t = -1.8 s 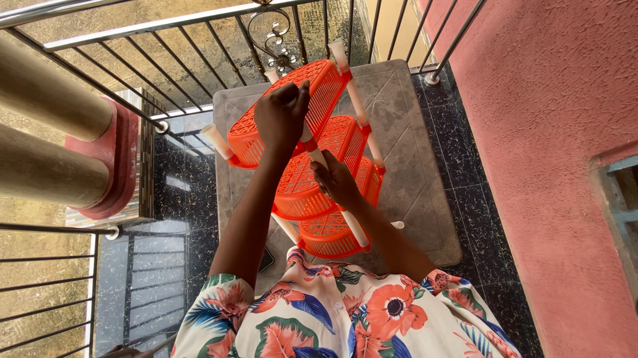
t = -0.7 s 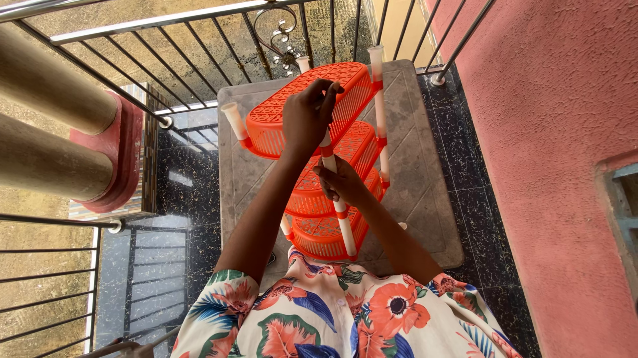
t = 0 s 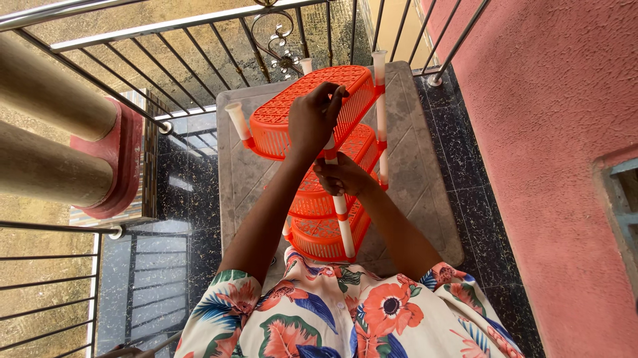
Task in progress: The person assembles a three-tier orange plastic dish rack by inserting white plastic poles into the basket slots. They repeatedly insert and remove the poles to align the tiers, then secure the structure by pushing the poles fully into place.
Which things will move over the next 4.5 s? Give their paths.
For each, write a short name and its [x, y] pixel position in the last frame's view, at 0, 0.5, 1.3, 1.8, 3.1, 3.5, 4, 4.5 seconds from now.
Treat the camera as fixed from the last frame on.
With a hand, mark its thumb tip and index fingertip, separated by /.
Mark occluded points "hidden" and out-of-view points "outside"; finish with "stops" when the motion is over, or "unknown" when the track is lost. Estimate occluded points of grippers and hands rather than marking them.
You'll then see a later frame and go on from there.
left hand: [342, 88]/[340, 95] [339, 84]/[337, 91] [339, 99]/[329, 120] [340, 99]/[331, 119] [336, 91]/[332, 113] [335, 90]/[332, 112] [344, 93]/[337, 115] [336, 86]/[333, 109]
right hand: [318, 167]/[322, 169] [315, 160]/[321, 170] [305, 172]/[309, 174] [316, 172]/[321, 178] [311, 165]/[314, 171] [306, 162]/[315, 173] [321, 167]/[320, 172] [308, 160]/[319, 170]

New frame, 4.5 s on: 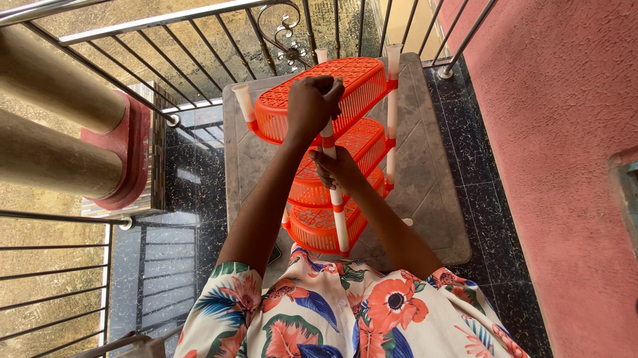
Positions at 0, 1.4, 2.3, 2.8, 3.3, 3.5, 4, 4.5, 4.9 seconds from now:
left hand: [340, 77]/[338, 101] [331, 67]/[332, 88] [315, 64]/[319, 81] [335, 67]/[334, 91] [332, 66]/[334, 87] [330, 67]/[333, 86] [336, 67]/[335, 91] [336, 67]/[339, 86] [345, 72]/[343, 94]
right hand: [312, 154]/[323, 163] [320, 155]/[336, 144] [331, 204]/[341, 205] [325, 159]/[325, 160] [315, 150]/[326, 156] [315, 149]/[326, 155] [317, 148]/[321, 153] [318, 145]/[329, 155] [319, 151]/[321, 156]

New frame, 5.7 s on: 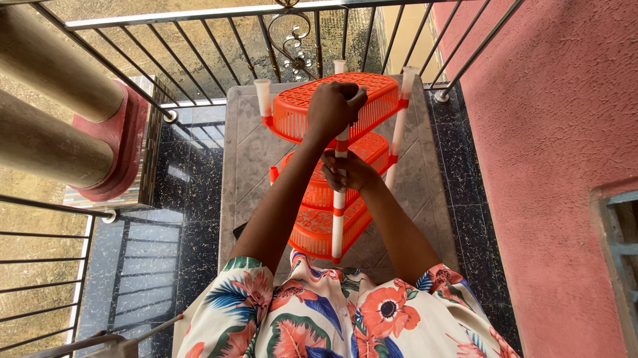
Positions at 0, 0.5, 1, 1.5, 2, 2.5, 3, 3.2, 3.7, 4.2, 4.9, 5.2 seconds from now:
three-tier orange plastic rack: [334, 164] [334, 163] [335, 163] [334, 163] [336, 163] [338, 164] [338, 162] [339, 160] [338, 162] [334, 162] [326, 158] [322, 158]
left hand: [364, 86]/[359, 107] [358, 80]/[358, 99] [363, 80]/[359, 104] [357, 79]/[356, 100] [364, 82]/[361, 103] [368, 82]/[362, 104] [371, 78]/[366, 97] [367, 78]/[360, 97] [373, 81]/[365, 101] [360, 76]/[356, 95] [331, 71]/[331, 93] [343, 75]/[336, 98]
right hand: [332, 158]/[334, 163] [326, 153]/[332, 164] [330, 157]/[331, 161] [328, 153]/[335, 161] [332, 153]/[337, 163] [333, 157]/[336, 160] [337, 155]/[343, 164] [338, 154]/[344, 162] [341, 159]/[347, 166] [345, 159]/[359, 150] [337, 207]/[342, 208] [342, 209]/[344, 212]

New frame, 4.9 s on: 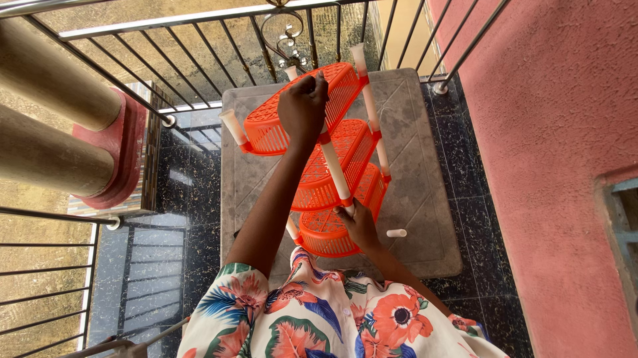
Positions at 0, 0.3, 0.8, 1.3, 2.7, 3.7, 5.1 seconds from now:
three-tier orange plastic rack: [321, 159] [317, 160] [320, 158] [314, 157] [336, 146] [322, 146] [333, 176]
left hand: [321, 72]/[323, 94] [334, 75]/[327, 98] [337, 90]/[324, 105] [325, 78]/[315, 77] [269, 135]/[270, 131] [295, 181]/[270, 146] [294, 179]/[285, 161]
right hand: [335, 208]/[340, 208] [340, 210]/[343, 213] [333, 214]/[338, 220] [332, 203]/[339, 203] [387, 157]/[405, 142] [388, 167]/[389, 155] [380, 181]/[383, 182]

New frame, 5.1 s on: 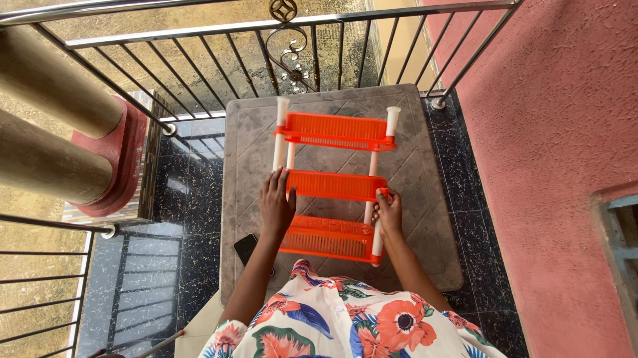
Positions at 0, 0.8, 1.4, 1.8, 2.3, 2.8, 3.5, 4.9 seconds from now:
three-tier orange plastic rack: [333, 185] [322, 166] [313, 138] [328, 125] [325, 127] [321, 127] [338, 164] [331, 179]
white plastic pole: [393, 244] [393, 244] [393, 244] [390, 244] [387, 243] [379, 214] [441, 263] [356, 168]
left hand: [294, 187]/[286, 170] [314, 215]/[309, 209] [309, 146]/[302, 120] [321, 147]/[336, 130] [305, 182]/[268, 162] [308, 141]/[305, 147] [296, 155]/[302, 161] [331, 168]/[315, 162]
right hand: [379, 191]/[382, 193] [366, 186]/[368, 176] [386, 210]/[388, 202] [367, 218]/[377, 205] [385, 246]/[391, 236] [388, 211]/[398, 200] [414, 273]/[444, 245] [351, 164]/[359, 145]

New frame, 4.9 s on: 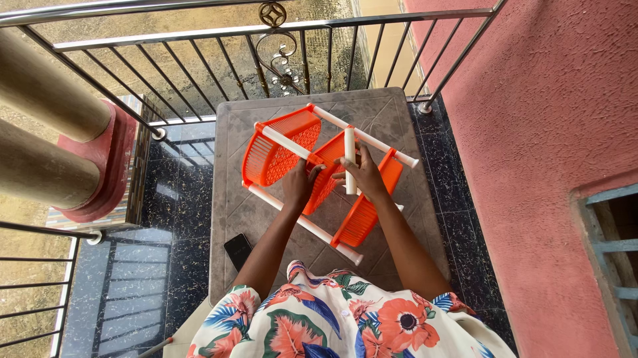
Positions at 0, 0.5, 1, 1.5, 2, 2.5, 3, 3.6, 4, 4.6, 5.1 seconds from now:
three-tier orange plastic rack: [324, 177] [324, 177] [324, 177] [319, 175] [317, 171] [319, 178] [322, 175] [325, 171] [331, 179] [367, 159] [358, 157]
white plastic pole: [350, 161] [363, 139] [369, 141] [339, 152] [337, 166] [312, 199] [311, 209] [322, 202] [365, 170] [373, 153] [365, 167]
left hand: [325, 166]/[308, 160] [327, 170]/[328, 147] [328, 165]/[322, 155] [317, 164]/[314, 158] [306, 179]/[297, 158] [289, 196]/[290, 182] [285, 210]/[296, 191] [300, 202]/[302, 184] [333, 180]/[335, 160] [321, 170]/[319, 167] [329, 186]/[320, 174]
right hand: [344, 161]/[351, 143] [356, 150]/[363, 131] [365, 145]/[366, 140] [345, 165]/[346, 151] [344, 181]/[347, 168] [319, 210]/[327, 203] [314, 219]/[321, 209] [326, 212]/[333, 203] [371, 175]/[378, 169] [383, 159]/[390, 151] [381, 160]/[384, 152]

